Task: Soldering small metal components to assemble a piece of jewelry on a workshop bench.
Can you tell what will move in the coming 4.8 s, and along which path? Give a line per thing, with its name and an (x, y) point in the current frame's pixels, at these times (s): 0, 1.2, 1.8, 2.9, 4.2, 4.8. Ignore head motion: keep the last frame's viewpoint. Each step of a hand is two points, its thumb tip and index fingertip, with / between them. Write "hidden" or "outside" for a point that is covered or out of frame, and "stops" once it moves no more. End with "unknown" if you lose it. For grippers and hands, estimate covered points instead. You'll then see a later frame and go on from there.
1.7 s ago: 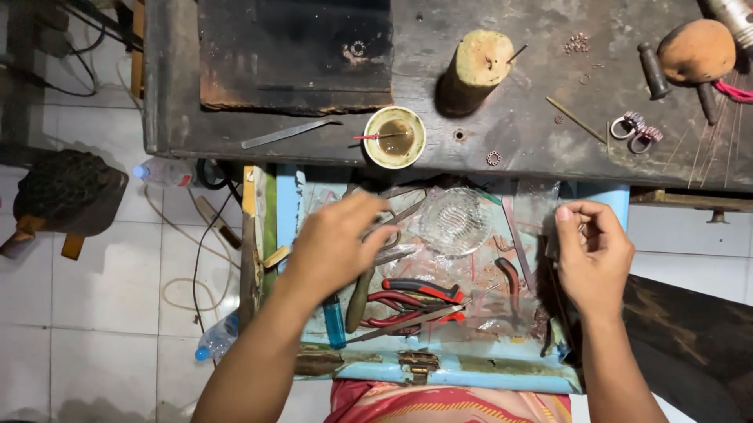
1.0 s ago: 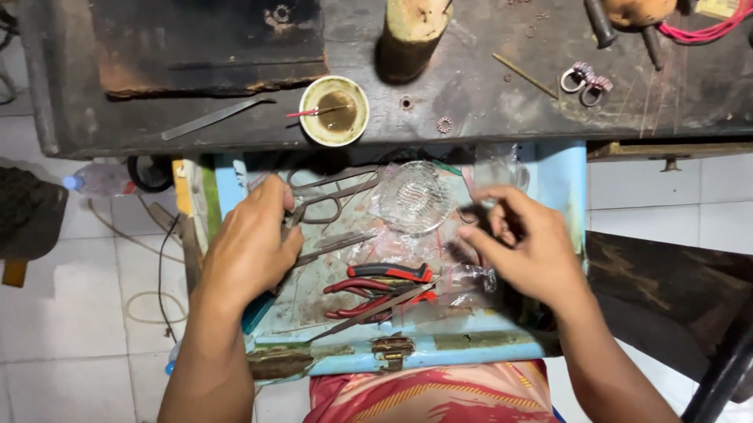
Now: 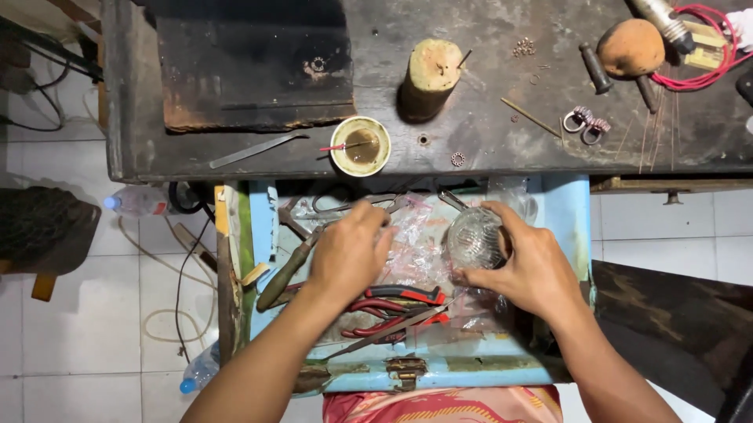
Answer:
round ribbed glass dish: (476, 241) (474, 242) (474, 242) (474, 242) (485, 255) (485, 261)
small clear zip bag: hidden hidden (546, 271) (472, 358) (480, 347) (480, 347)
long flat metal file: (388, 330) (432, 316) (437, 313) (374, 327) stops
red and black pliers: (405, 305) (421, 310) (424, 320) (380, 329) stops
small red-handled cutters: hidden (493, 286) (517, 308) stops
left hand: (389, 234)/(384, 223) (386, 326)/(385, 303) (399, 348)/(412, 306) (384, 260)/(376, 249) (383, 275)/(371, 275) (382, 253)/(377, 239)
right hand: (469, 278)/(486, 208) (460, 333)/(462, 334) (564, 284)/(573, 289) (512, 361)/(510, 366) (480, 293)/(501, 231) (488, 298)/(499, 227)

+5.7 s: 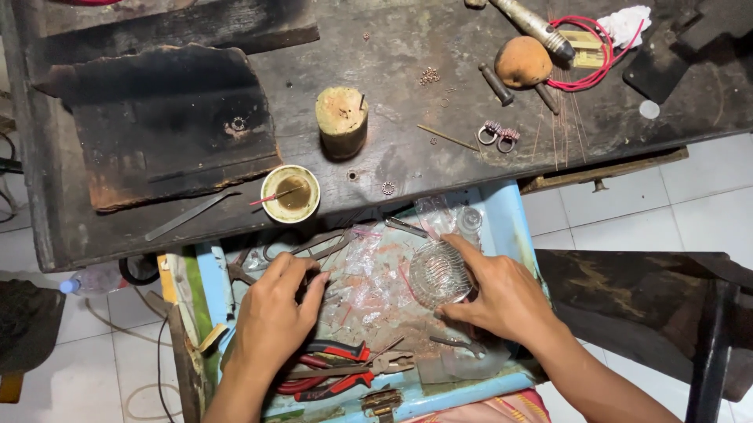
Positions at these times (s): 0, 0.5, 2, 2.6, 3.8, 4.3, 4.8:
round ribbed glass dish: (441, 274) (471, 226) (460, 218) stops
small clear zip bag: (445, 365) (445, 365) (438, 373) (435, 304) (361, 257) (369, 279) (358, 282)
left hand: (323, 278)/(314, 269) (289, 267)/(284, 264) (317, 300)/(315, 291) (324, 295)/(323, 287) (351, 248)/(357, 231) (373, 276)/(361, 282) (382, 298)/(349, 301)
right hand: (442, 313)/(446, 234) (461, 257)/(493, 193) (458, 398)/(456, 372) (445, 286)/(445, 295) (399, 224)/(388, 228) (385, 253)/(371, 252) (368, 276)/(355, 270)

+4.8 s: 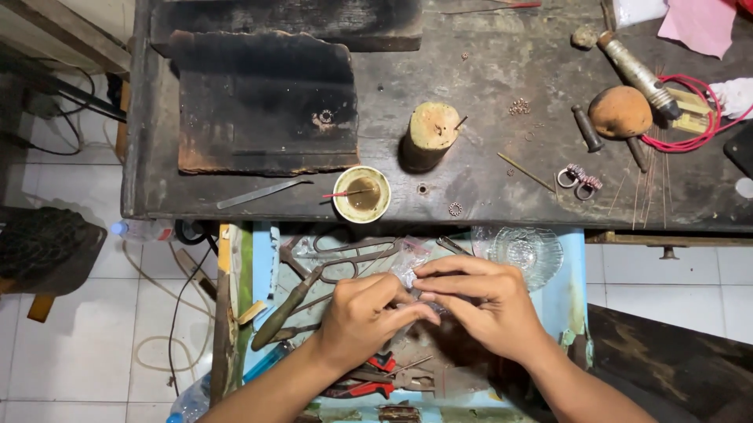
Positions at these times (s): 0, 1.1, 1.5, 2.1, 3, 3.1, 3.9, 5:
small beaded copper ring: (454, 210) (454, 210) (454, 210) (430, 277) (427, 269) (426, 269) (435, 280) (439, 290)
small clear zip bag: (414, 296) (420, 299) (425, 311) hidden hidden hidden hidden hidden
left hand: (436, 318)/(402, 312) (412, 282)/(415, 285) (421, 290)/(422, 291) (386, 285)/(414, 236) (355, 275)/(413, 236) (349, 275)/(412, 235) (361, 296)/(421, 246) (389, 314)/(419, 259)
right hand: (427, 293)/(415, 284) (437, 282)/(428, 282) (449, 250)/(449, 227) (423, 282)/(436, 266) (507, 184)/(504, 177) (498, 193)/(496, 190) (445, 283)/(438, 273) (434, 293)/(440, 274)

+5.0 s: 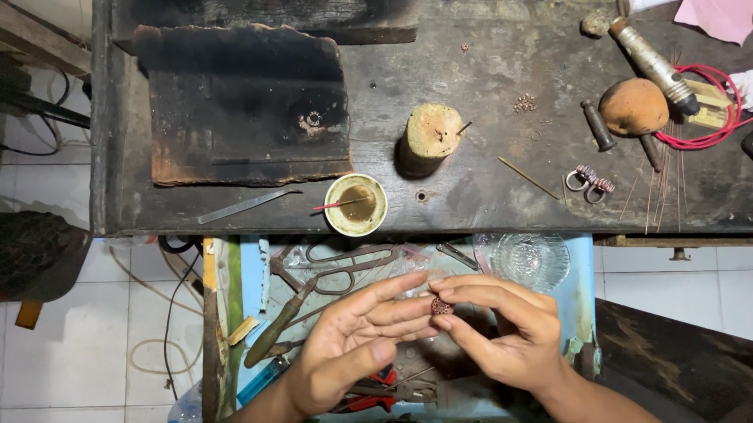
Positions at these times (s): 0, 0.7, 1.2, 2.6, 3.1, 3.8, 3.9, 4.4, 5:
small beaded copper ring: (441, 308) (439, 326) (440, 333) (437, 329) (437, 330) (451, 295) (455, 277) (474, 198) (492, 122)
left hand: (389, 348)/(419, 278) (407, 351)/(416, 278) (394, 369)/(420, 282) (386, 361)/(422, 281) (386, 361)/(423, 281) (399, 321)/(410, 260) (410, 318)/(412, 261) (424, 324)/(423, 274) (412, 319)/(419, 288)
right hand: (436, 317)/(443, 296) (434, 338)/(444, 317) (434, 345)/(441, 324) (432, 340)/(439, 318) (431, 341)/(440, 317) (459, 275)/(449, 277) (492, 236)/(482, 242) (480, 122)/(485, 113) (603, 93)/(593, 91)

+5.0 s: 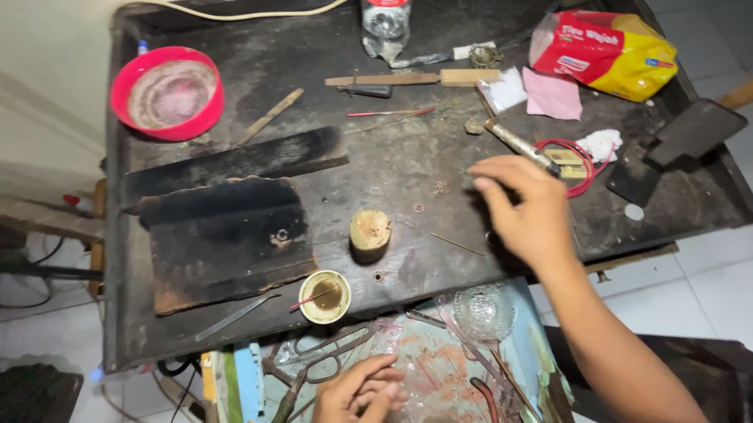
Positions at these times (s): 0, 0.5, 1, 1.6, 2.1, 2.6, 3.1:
light blue tool drawer: (382, 382) (382, 382) (404, 411) (390, 363) (383, 357) stops
long flat metal file: hidden hidden outside (330, 411) (356, 362) (399, 370) hidden
left hand: (393, 386)/(394, 357) (341, 400)/(337, 401) outside outside (342, 385)/(341, 375) (408, 355)/(397, 366) (352, 332)/(307, 272)
right hand: (475, 181)/(470, 180) (497, 232)/(498, 221) (479, 267)/(485, 257) outside/(378, 402) (385, 360)/(376, 352) (459, 281)/(437, 288) (452, 252)/(446, 253)

